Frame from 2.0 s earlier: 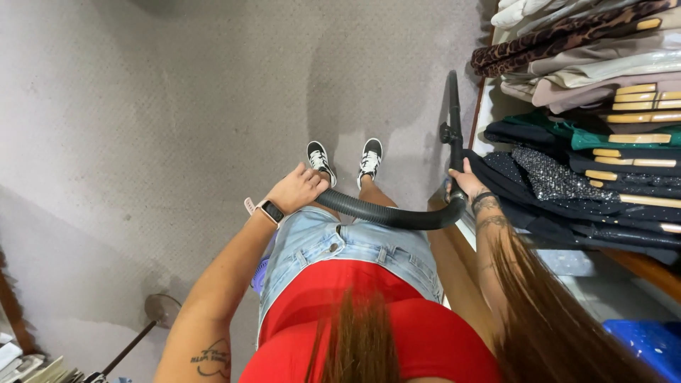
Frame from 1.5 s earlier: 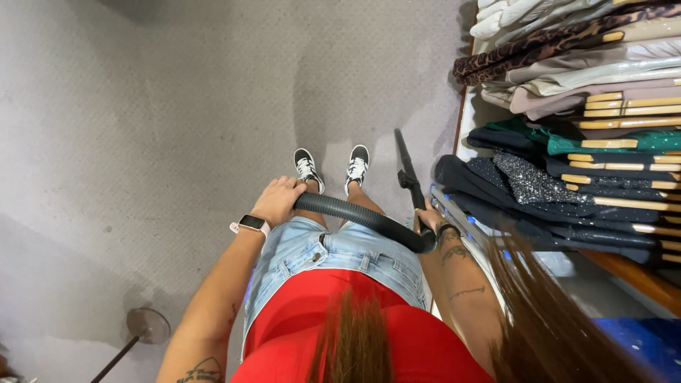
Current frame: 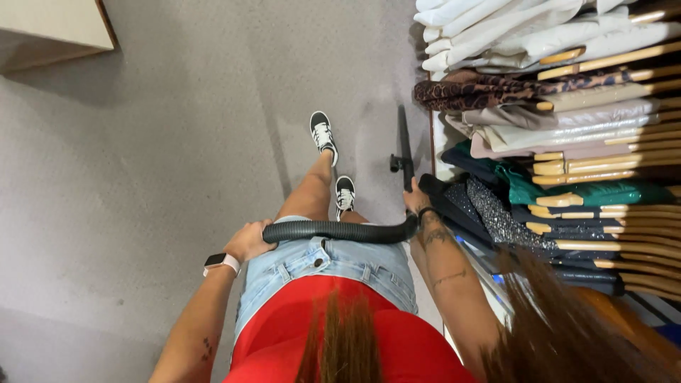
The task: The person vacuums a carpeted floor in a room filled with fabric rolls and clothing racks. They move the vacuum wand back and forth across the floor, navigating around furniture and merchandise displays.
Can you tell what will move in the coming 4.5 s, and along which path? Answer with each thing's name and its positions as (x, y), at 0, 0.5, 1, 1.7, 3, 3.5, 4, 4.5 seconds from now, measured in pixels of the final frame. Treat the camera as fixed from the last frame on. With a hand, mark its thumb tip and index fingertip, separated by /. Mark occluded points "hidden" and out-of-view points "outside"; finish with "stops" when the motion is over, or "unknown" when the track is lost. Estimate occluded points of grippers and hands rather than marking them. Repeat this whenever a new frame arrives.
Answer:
black vacuum hose with wand: (392, 234) (377, 211) (381, 167) (418, 49) outside outside outside outside
left hand: (278, 245)/(275, 234) (260, 199)/(255, 190) (256, 158)/(250, 152) (273, 58)/(269, 63) outside outside outside outside
right hand: (398, 190)/(409, 177) (394, 173)/(406, 166) (384, 132)/(401, 130) (426, 27)/(431, 20) outside outside outside outside

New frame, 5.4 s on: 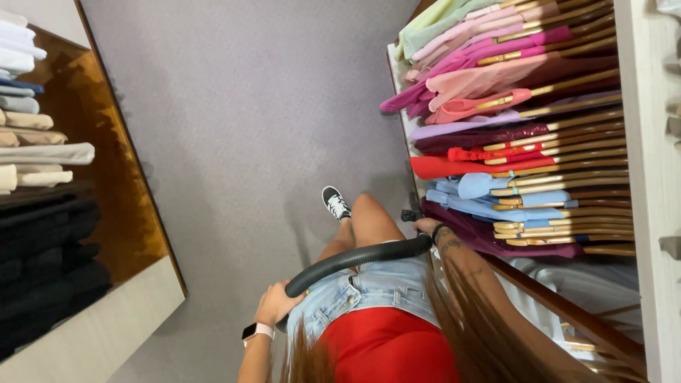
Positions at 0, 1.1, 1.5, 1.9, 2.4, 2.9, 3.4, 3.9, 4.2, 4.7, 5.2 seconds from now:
black vacuum hose with wand: (406, 248) (380, 62) (378, 56) (387, 65) (394, 92) (388, 51) (407, 86) (387, 75) (375, 68) outside outside
left hand: (308, 293)/(299, 291) (278, 123)/(273, 127) (279, 107)/(273, 110) (276, 110)/(270, 115) (282, 130)/(276, 130) (293, 119)/(287, 120) (289, 115)/(285, 115) (275, 110)/(267, 112) (252, 82)/(245, 86) (164, 22)/(164, 34) outside
right hand: (414, 228)/(415, 231) (377, 46)/(388, 49) (372, 36)/(375, 25) (380, 44)/(384, 35) (385, 74)/(389, 60) (384, 34)/(388, 24) (404, 74)/(405, 64) (379, 57)/(389, 50) (373, 67)/(383, 64) outside outside

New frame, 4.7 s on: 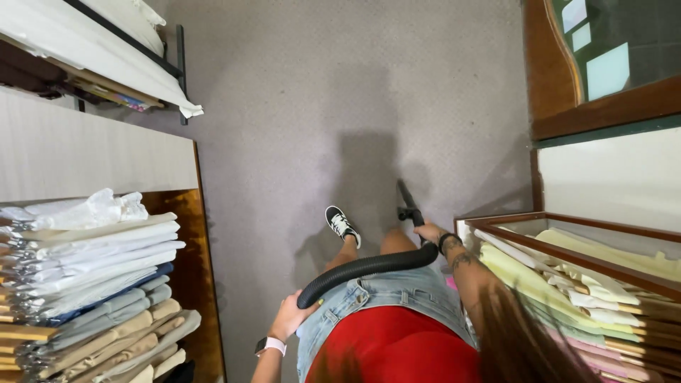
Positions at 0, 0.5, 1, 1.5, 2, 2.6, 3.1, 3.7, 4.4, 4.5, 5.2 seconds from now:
black vacuum hose with wand: (411, 260) (369, 170) (347, 83) (346, 51) (330, 23) (340, 54) (327, 42) (347, 35) (341, 37) (332, 24) outside
left hand: (321, 304)/(314, 301) (277, 242)/(272, 243) (262, 162)/(261, 162) (252, 97)/(248, 96) (250, 91)/(244, 91) (257, 124)/(252, 118) (268, 117)/(262, 114) (258, 103)/(256, 99) (237, 61)/(236, 63) (229, 55)/(230, 57) outside
right hand: (413, 230)/(416, 227) (364, 134)/(373, 119) (346, 54)/(351, 46) (345, 31)/(349, 22) outside (326, 20)/(331, 15) (320, 11)/(324, 7) (345, 10)/(349, 9) (348, 21)/(360, 26) (341, 12)/(353, 17) outside

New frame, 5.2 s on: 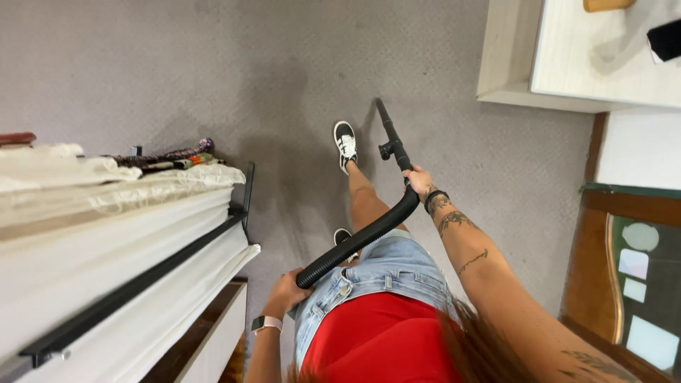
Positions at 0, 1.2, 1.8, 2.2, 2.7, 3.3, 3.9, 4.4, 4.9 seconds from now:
black vacuum hose with wand: (399, 213) (345, 62) outside outside outside outside outside outside outside
left hand: (317, 290)/(309, 279) (240, 104)/(238, 103) (185, 79)/(190, 80) (161, 41)/(166, 45) outside outside outside outside outside
right hand: (401, 173)/(409, 166) (355, 40)/(363, 41) outside outside outside outside outside outside outside

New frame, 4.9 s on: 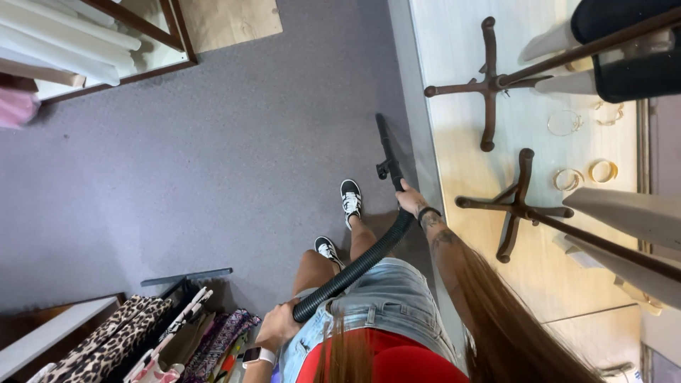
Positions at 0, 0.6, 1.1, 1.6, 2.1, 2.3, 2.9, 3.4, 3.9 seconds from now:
black vacuum hose with wand: (395, 233) (408, 204) (381, 194) (305, 104) (284, 41) (246, 9) outside (100, 12) (56, 28)
purple canister vacuum cleaner: hidden hidden hidden (263, 283) (261, 229) (263, 203) (239, 198) stops
left hand: (309, 321)/(304, 307) (312, 285)/(309, 271) (284, 235)/(281, 229) (214, 177)/(210, 175) (182, 118)/(164, 97) (165, 99)/(137, 76) (109, 82)/(93, 72) (59, 122)/(31, 108) (14, 154)/(6, 154)
right hand: (399, 192)/(403, 179) (404, 166)/(408, 156) (374, 159)/(383, 151) (294, 70)/(311, 65) (294, 34)/(320, 40) (270, 14)/(288, 19) (195, 1)/(200, 7) (155, 34)/(160, 37) (78, 52)/(81, 46)

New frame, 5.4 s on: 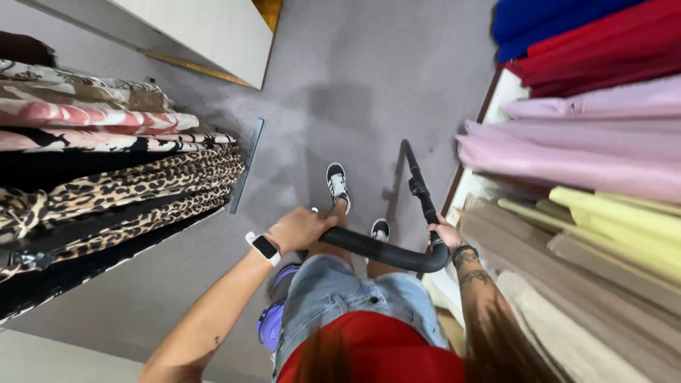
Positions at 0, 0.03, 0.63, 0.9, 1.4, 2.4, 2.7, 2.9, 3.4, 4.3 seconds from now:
black vacuum hose with wand: (419, 262) (421, 258) (405, 226) (409, 184) (441, 127) (328, 126) (347, 140) (357, 126) (417, 79) outside
purple canister vacuum cleaner: (275, 314) (276, 314) (280, 303) (280, 303) (280, 303) (280, 303) (280, 303) (280, 303) (280, 303) (337, 186)
left hand: (317, 233)/(335, 223) (316, 235)/(330, 223) (295, 227)/(299, 215) (308, 218)/(310, 206) (351, 206)/(345, 195) (271, 216)/(266, 211) (278, 228)/(273, 222) (289, 207)/(287, 198) (341, 167)/(333, 160) outside
right hand: (427, 226)/(436, 211) (426, 218)/(435, 204) (406, 191)/(416, 178) (402, 138)/(409, 123) (414, 95)/(406, 86) (300, 94)/(290, 86) (317, 108)/(311, 102) (330, 81)/(325, 77) (404, 60)/(403, 44) (491, 7)/(498, 8)

